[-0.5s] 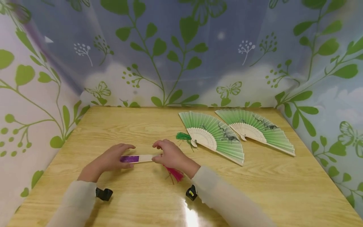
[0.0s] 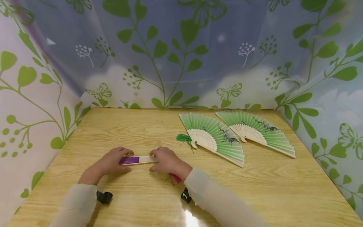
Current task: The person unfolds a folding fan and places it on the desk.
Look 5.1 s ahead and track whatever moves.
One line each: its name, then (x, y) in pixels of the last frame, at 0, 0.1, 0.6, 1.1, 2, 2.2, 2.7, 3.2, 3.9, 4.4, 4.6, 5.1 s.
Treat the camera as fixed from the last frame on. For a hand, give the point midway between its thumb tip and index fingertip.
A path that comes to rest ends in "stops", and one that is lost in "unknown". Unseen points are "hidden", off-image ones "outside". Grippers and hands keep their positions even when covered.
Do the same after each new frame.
purple folding fan with pink tassel: (139, 160) (138, 160) (138, 160) (139, 158) (144, 158) (144, 158) (153, 144) (159, 141) (160, 140) (160, 138) (160, 137) (164, 131)
left hand: (136, 159) (136, 159) (134, 159) (135, 156) (149, 146) (153, 141) (155, 122) (166, 138) (168, 140) (167, 138) (167, 138) (166, 134)
right hand: (152, 159) (152, 159) (154, 158) (155, 157) (163, 159) (163, 161) (166, 153) (169, 152) (170, 151) (170, 149) (170, 148) (175, 143)

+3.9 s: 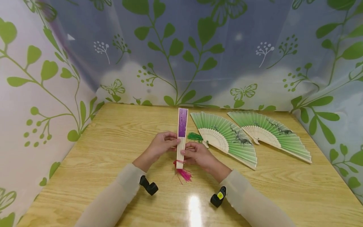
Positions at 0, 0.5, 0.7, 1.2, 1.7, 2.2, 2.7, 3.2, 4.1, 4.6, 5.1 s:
purple folding fan with pink tassel: (181, 137) (181, 136) (181, 135) (183, 129) (186, 123) (184, 118) (181, 115) (175, 111) (171, 124) (169, 133) (172, 135)
left hand: (180, 138) (179, 136) (179, 136) (178, 132) (175, 129) (168, 126) (163, 123) (157, 120) (151, 120) (150, 127) (154, 127)
right hand: (182, 149) (182, 147) (182, 147) (187, 141) (193, 138) (194, 136) (191, 133) (188, 131) (167, 144) (164, 149) (167, 149)

